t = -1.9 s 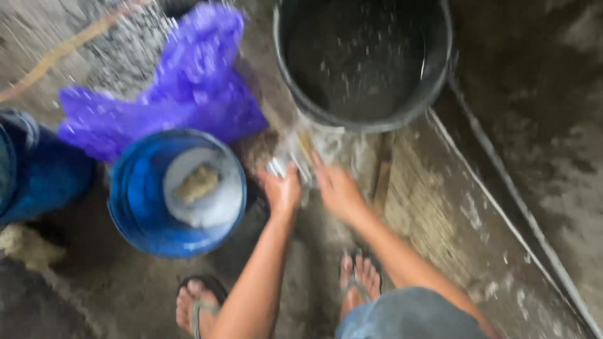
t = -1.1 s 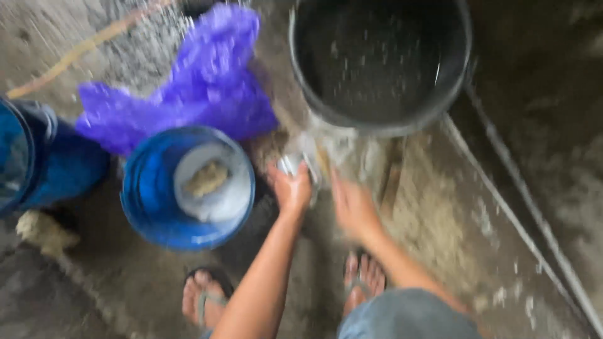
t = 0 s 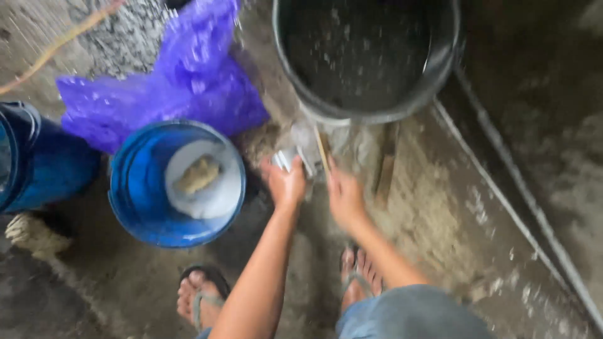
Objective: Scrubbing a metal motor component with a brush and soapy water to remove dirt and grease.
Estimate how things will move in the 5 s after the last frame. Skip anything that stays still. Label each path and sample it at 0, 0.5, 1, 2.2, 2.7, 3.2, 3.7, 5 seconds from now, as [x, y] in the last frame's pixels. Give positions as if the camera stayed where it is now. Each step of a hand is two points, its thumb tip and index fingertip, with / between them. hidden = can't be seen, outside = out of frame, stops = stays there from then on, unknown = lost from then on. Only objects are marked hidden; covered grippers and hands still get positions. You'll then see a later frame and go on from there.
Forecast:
wooden-handled scrub brush: [325, 156] [324, 147] [326, 176] [336, 180] [326, 161] [329, 157] [350, 190] [301, 187]
silver metal motor housing: [291, 160] [289, 164] [296, 165] [296, 165] [293, 165] [297, 165] [293, 195] [294, 213]
left hand: [298, 160]/[270, 159] [298, 162]/[272, 165] [300, 163]/[271, 167] [302, 164]/[274, 167] [299, 165]/[273, 168] [301, 163]/[274, 168] [281, 203]/[276, 171] [298, 233]/[276, 180]
right hand: [329, 177]/[324, 165] [328, 166]/[326, 162] [332, 201]/[332, 183] [345, 201]/[338, 186] [332, 176]/[330, 171] [335, 176]/[334, 159] [367, 209]/[354, 187] [335, 198]/[314, 177]

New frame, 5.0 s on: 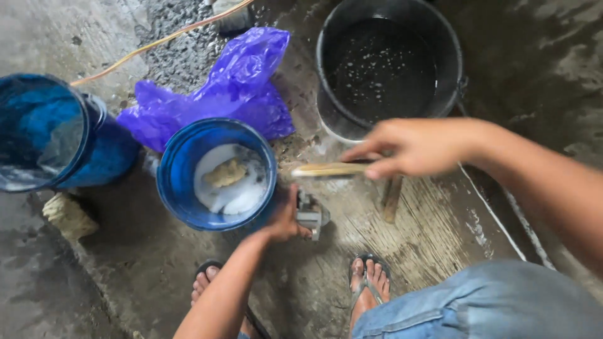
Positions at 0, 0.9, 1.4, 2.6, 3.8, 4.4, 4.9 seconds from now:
wooden-handled scrub brush: [339, 169] [330, 211] [321, 211] [305, 194] [343, 231] [339, 220] [327, 190]
silver metal motor housing: [310, 216] [323, 193] [321, 194] [321, 195] [325, 198] stops
left hand: [313, 234]/[296, 184] [327, 217]/[317, 184] [312, 209]/[308, 191] [323, 221]/[311, 195] [323, 223]/[316, 193] [323, 222]/[316, 194] [326, 219]/[314, 189]
right hand: [370, 177]/[348, 165] [339, 231]/[335, 211] [328, 231]/[322, 210] [311, 208]/[305, 194] [355, 255]/[350, 235] [352, 243]/[339, 217] [332, 208]/[326, 190]

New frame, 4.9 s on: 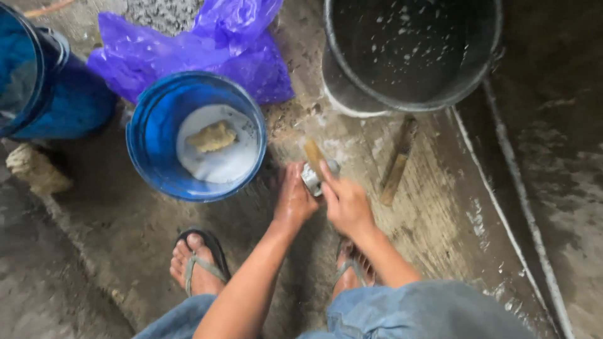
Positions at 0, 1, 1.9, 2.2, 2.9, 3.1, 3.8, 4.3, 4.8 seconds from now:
wooden-handled scrub brush: [321, 167] [316, 172] [367, 189] [260, 118] [217, 134] [194, 142] [248, 133] [303, 124] [326, 159]
silver metal motor housing: [318, 177] [312, 179] [316, 169] [311, 150] hidden hidden hidden [310, 151] [308, 149]
left hand: [317, 197]/[308, 163] [317, 199]/[302, 170] [316, 188]/[306, 166] [321, 165]/[296, 135] [297, 169]/[297, 153] [293, 164]/[292, 154] [311, 169]/[301, 154] [322, 173]/[300, 151] [315, 171]/[294, 142]
right hand: [325, 187]/[320, 166] [322, 188]/[316, 172] [374, 216]/[378, 209] [321, 144]/[261, 105] [244, 147]/[245, 145] [204, 145]/[210, 145] [254, 117]/[251, 115] [328, 141]/[308, 123] [328, 173]/[325, 172]

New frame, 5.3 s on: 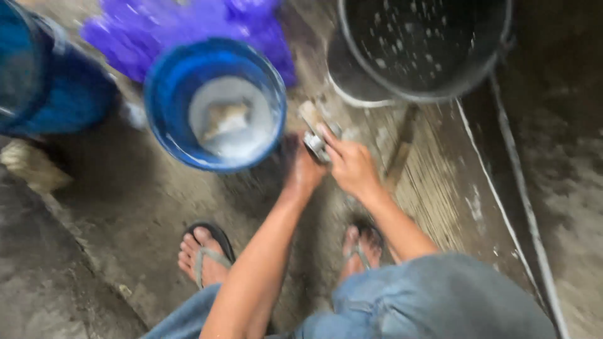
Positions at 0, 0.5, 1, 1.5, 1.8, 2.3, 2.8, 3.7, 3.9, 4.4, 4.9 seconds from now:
wooden-handled scrub brush: [319, 128] [354, 171] [329, 135] [344, 157] [348, 166] [414, 187] [372, 156] [405, 163] [364, 106] [370, 116] [376, 126]
silver metal motor housing: [318, 145] [324, 142] [316, 136] [322, 138] [329, 149] [335, 148] [342, 147] [337, 145] [320, 131] [335, 140] [349, 147]
left hand: [327, 162]/[309, 139] [330, 169]/[310, 143] [331, 168]/[317, 151] [332, 163]/[301, 135] [318, 173]/[316, 139] [336, 156]/[335, 135] [343, 130]/[341, 128] [349, 153]/[338, 139] [312, 126]/[313, 121] [310, 173]/[285, 140] [343, 169]/[330, 134]
right hand: [327, 148]/[321, 131] [357, 189]/[353, 172] [332, 157]/[328, 140] [354, 176]/[351, 171] [355, 184]/[349, 165] [418, 205]/[416, 188] [373, 169]/[368, 153] [434, 190]/[415, 160] [389, 128]/[367, 111] [235, 97]/[239, 102] [412, 150]/[387, 119]

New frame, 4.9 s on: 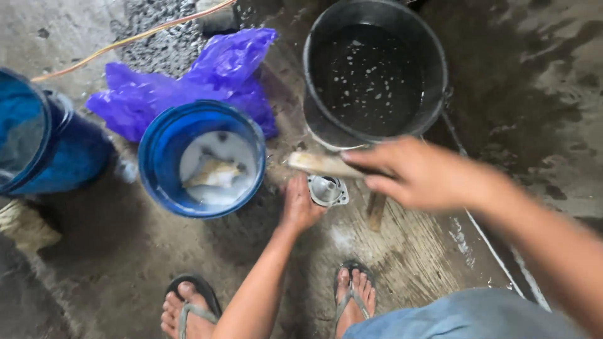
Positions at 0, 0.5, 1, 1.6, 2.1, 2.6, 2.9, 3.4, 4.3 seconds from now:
wooden-handled scrub brush: [334, 167] [343, 187] [353, 203] [360, 208] [348, 180] [309, 172] [315, 178] [325, 188] [360, 202]
silver metal motor housing: [327, 189] [327, 185] [327, 187] [331, 186] [328, 185] [325, 193] [328, 199] [332, 209] [334, 195]
left hand: [324, 210]/[308, 178] [346, 213]/[313, 164] [318, 211]/[314, 170] [322, 207]/[316, 172] [324, 207]/[312, 171] [337, 213]/[299, 184] [330, 204]/[305, 183] [349, 225]/[313, 188] [342, 219]/[323, 178]
right hand: [366, 185]/[344, 161] [349, 211]/[349, 190] [358, 225]/[355, 209] [364, 230]/[362, 223] [354, 202]/[353, 188] [335, 207]/[320, 177] [224, 157]/[229, 158] [365, 201]/[346, 185] [372, 227]/[366, 210]

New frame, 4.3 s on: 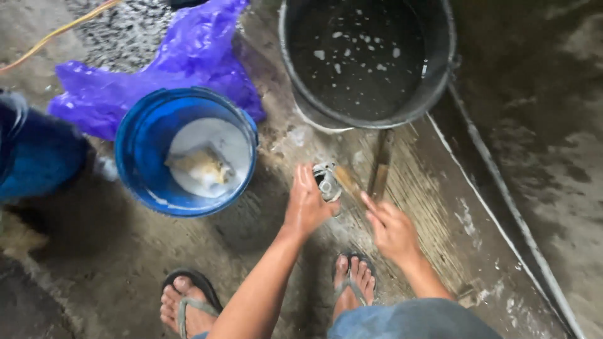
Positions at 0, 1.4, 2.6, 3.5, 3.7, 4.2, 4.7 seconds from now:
wooden-handled scrub brush: [354, 190] [354, 164] [351, 224] [328, 167] [353, 205] [341, 179] [360, 195]
left hand: [336, 208]/[314, 164] [337, 213]/[324, 154] [326, 204]/[293, 177] [334, 210]/[320, 166] stops
right hand: [368, 216]/[360, 198] [370, 190]/[364, 171] [357, 254]/[355, 232] [341, 189]/[336, 174] [363, 230]/[356, 213] [352, 207]/[352, 203] [365, 218]/[364, 224]

